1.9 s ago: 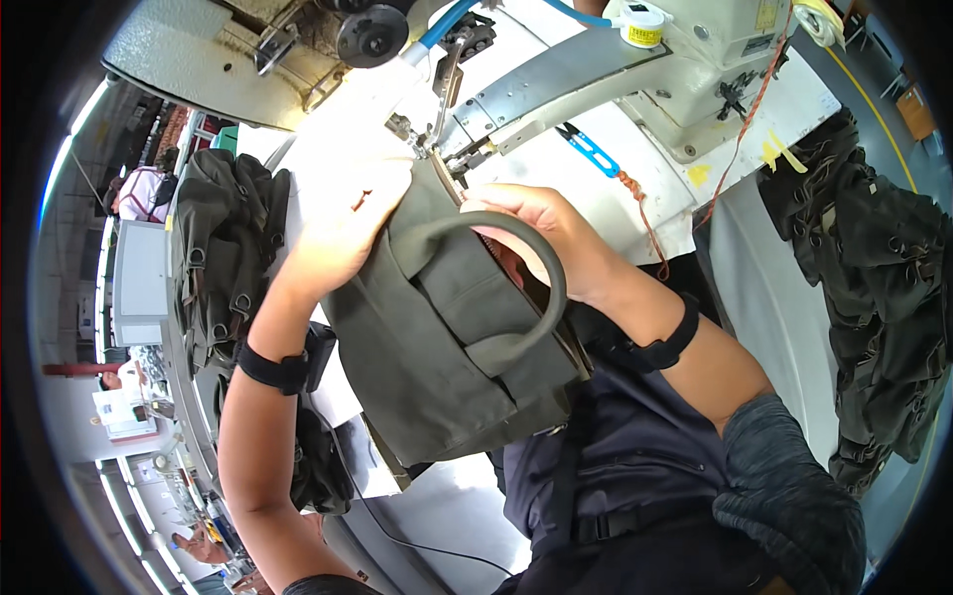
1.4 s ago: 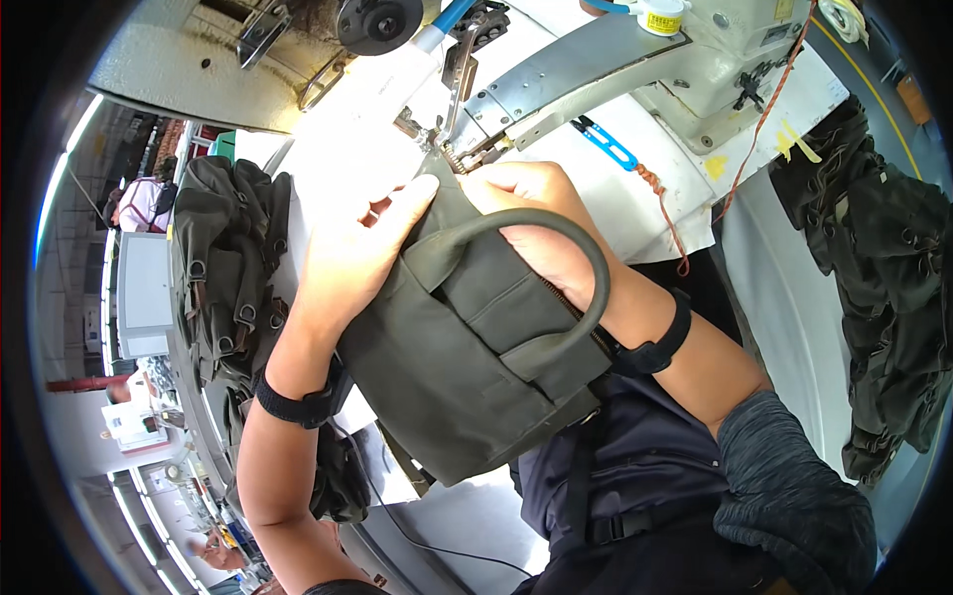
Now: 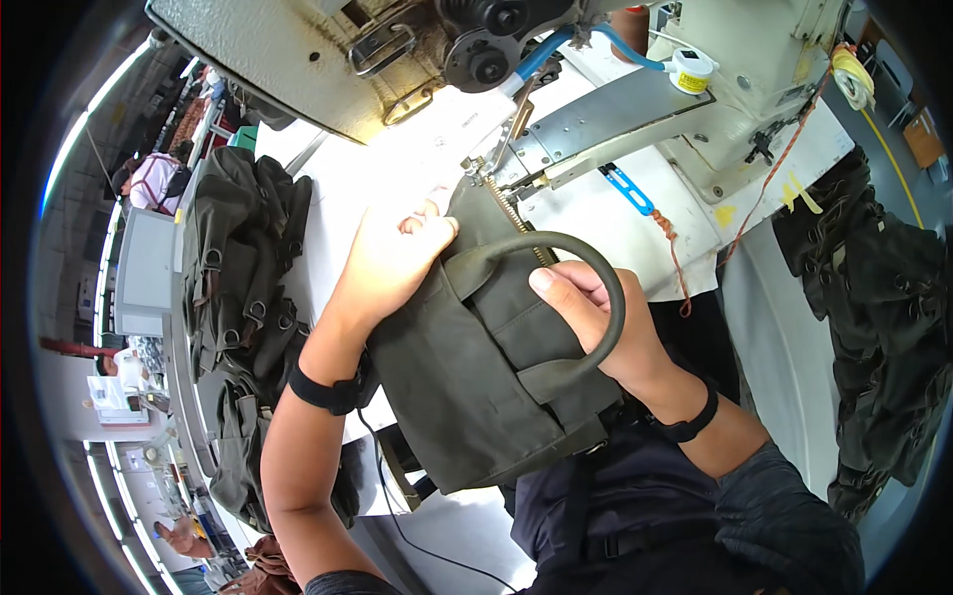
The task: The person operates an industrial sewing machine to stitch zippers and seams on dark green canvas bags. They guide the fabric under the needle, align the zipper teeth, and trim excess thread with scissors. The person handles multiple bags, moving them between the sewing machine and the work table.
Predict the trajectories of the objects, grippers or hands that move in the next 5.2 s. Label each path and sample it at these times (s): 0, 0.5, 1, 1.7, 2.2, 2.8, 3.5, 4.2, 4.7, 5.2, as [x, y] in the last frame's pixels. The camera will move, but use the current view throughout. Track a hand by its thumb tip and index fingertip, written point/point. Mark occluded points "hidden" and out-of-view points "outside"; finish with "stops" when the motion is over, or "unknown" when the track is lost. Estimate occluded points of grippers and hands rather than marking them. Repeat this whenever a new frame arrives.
dark green canvas bag: [484, 345] [489, 345] [481, 345] [486, 335] [484, 343] [476, 338] [477, 316] [489, 331] [485, 315] [486, 305]
left hand: [440, 228]/[444, 207] [459, 207]/[457, 204] [452, 206]/[454, 194] [450, 194]/[447, 183] [450, 190]/[450, 176] [438, 187]/[446, 173] [444, 240]/[423, 183] [572, 375]/[563, 354] [537, 363]/[549, 363] [547, 363]/[557, 361]
right hand: [537, 277]/[540, 306] [526, 283]/[532, 305] [535, 289]/[530, 296] [556, 251]/[564, 303] [531, 270]/[546, 306] [526, 267]/[540, 295] [523, 221]/[542, 253] [571, 319]/[590, 348] [557, 339]/[563, 375] [560, 334]/[567, 371]

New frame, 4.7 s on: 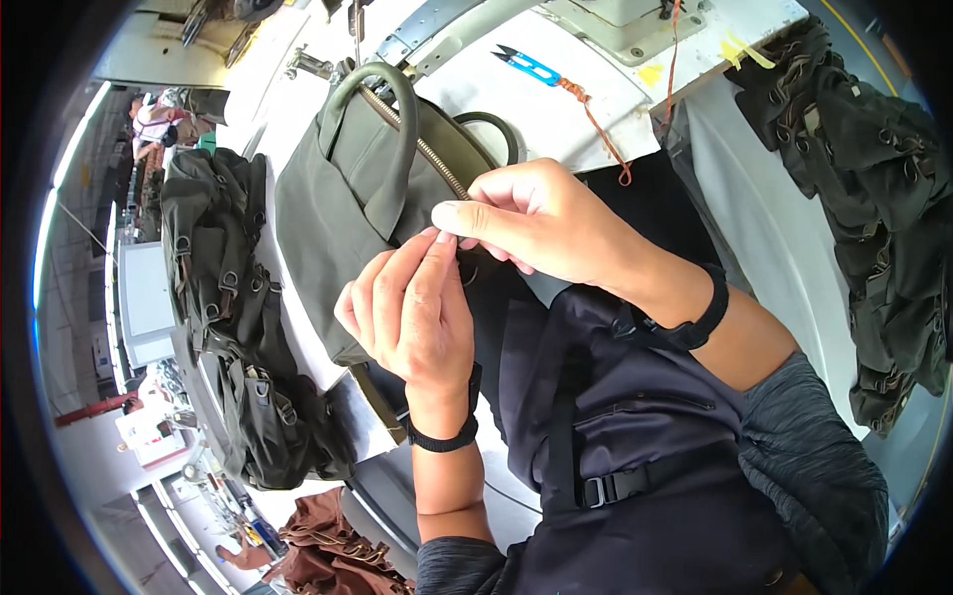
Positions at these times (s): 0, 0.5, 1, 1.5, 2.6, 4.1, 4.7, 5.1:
dark green canvas bag: [372, 201] [379, 195] [376, 199] [371, 204] [366, 189] [337, 162] [331, 161] [311, 161]
left hand: [445, 245]/[447, 238] [461, 246]/[460, 237] [458, 251]/[458, 240] [460, 257]/[460, 249] [397, 276]/[337, 217] [441, 199]/[389, 137] [414, 173]/[366, 120] [388, 137]/[344, 107]
right hand: [445, 209]/[475, 254] [459, 208]/[484, 252] [450, 216]/[484, 248] [446, 220]/[475, 250] [444, 210]/[480, 254] [410, 159]/[438, 196] [386, 133]/[422, 165] [370, 107]/[387, 136]

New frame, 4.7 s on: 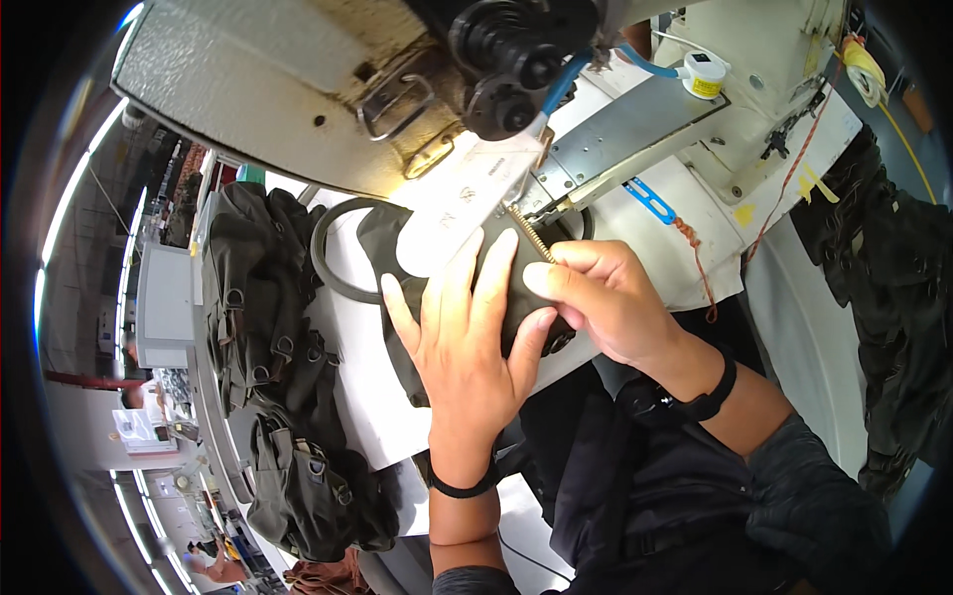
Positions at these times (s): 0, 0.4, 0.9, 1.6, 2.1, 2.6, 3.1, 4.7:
dark green canvas bag: [462, 283] [431, 272] [417, 264] [421, 282] [408, 275] [420, 272] [413, 277] [450, 258]
left hand: [549, 311]/[504, 244] [521, 264]/[473, 217] [532, 264]/[504, 226] [498, 253]/[501, 238] [488, 243]/[488, 227] [485, 233]/[488, 219] [484, 230]/[486, 216] [460, 297]/[436, 270]
right hand: [532, 270]/[565, 310] [511, 230]/[526, 268] [550, 214]/[541, 244] [523, 239]/[516, 252] [523, 224]/[510, 245] [519, 191]/[521, 208] [511, 183]/[533, 220] [522, 186]/[530, 195]

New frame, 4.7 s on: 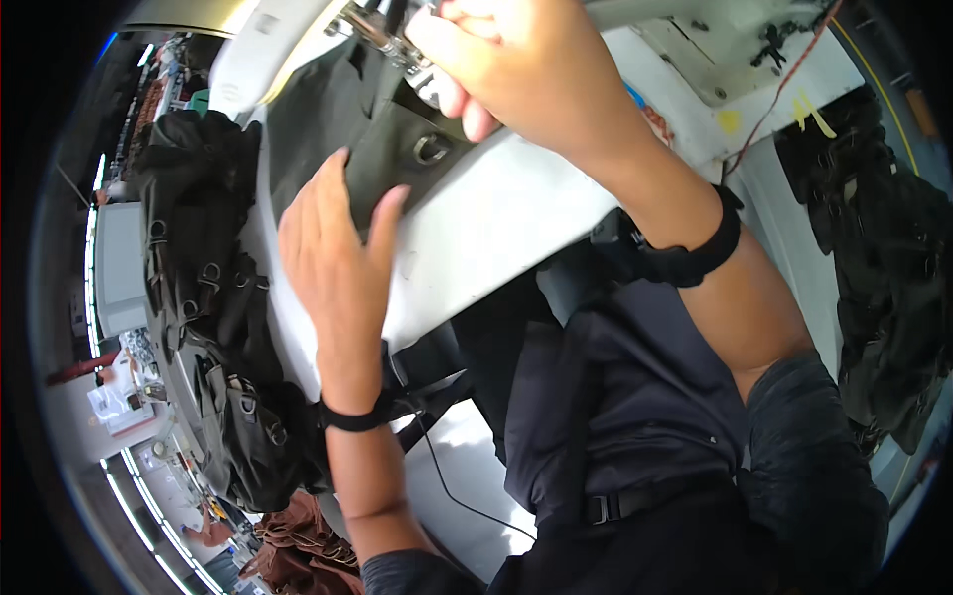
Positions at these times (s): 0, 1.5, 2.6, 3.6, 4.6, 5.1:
dark green canvas bag: [365, 141] [424, 259] [462, 225] [467, 216] [354, 166] [343, 160]
left hand: [377, 188]/[346, 155] [433, 121]/[426, 112] [433, 103]/[415, 81] [431, 89]/[388, 88] [440, 222]/[395, 105] [421, 193]/[401, 94]
right hand: [438, 29]/[451, 45] [461, 117]/[437, 116] [467, 43]/[478, 28] [458, 35]/[474, 28] [443, 101]/[470, 160] [444, 94]/[447, 139]

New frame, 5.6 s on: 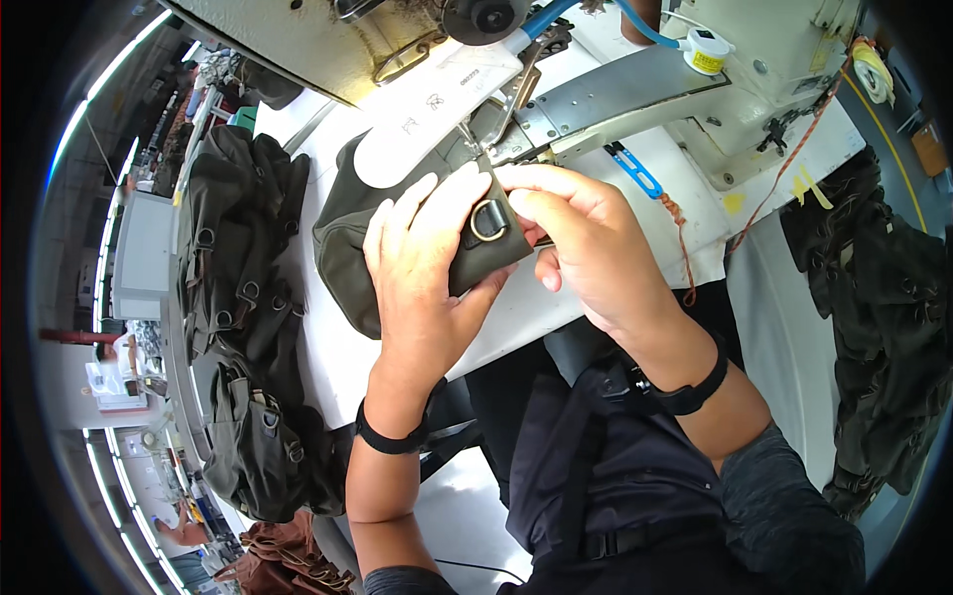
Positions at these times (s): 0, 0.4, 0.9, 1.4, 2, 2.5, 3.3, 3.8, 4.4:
dark green canvas bag: [417, 231] [410, 220] [411, 214] [423, 223] [429, 204] [431, 206] [413, 193] [415, 175] [406, 179]
left hand: [494, 272]/[481, 188] [495, 256]/[466, 175] [487, 210]/[469, 196] [475, 199]/[470, 189] [459, 183]/[450, 172] [500, 248]/[481, 194] [469, 224]/[480, 179] [456, 207]/[474, 178] [461, 217]/[482, 176]
right hand: [521, 194]/[487, 190] [521, 185]/[488, 189] [514, 220]/[514, 203] [518, 213]/[511, 217] [506, 201]/[504, 198] [524, 226]/[503, 207] [511, 163]/[538, 191] [529, 112]/[520, 138] [510, 145]/[517, 136]

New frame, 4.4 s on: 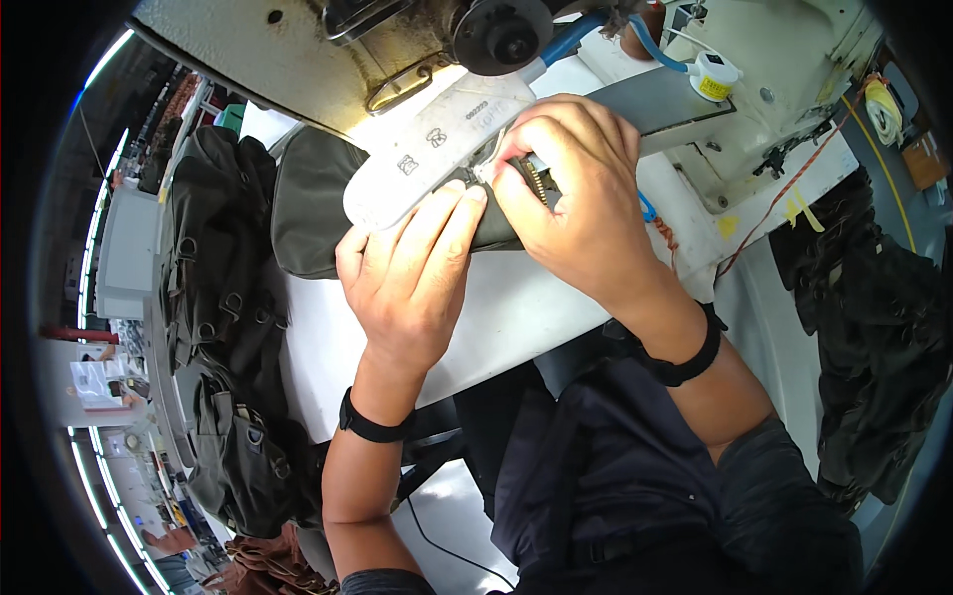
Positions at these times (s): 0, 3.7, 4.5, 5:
dark green canvas bag: [395, 201] [512, 145] [473, 164] [465, 165]
left hand: [450, 240]/[474, 201] [505, 213]/[466, 143] [451, 222]/[461, 193] [453, 220]/[457, 201]
right hand: [505, 168]/[513, 159] [926, 165]/[907, 126] [495, 122]/[524, 78] [536, 147]/[555, 123]

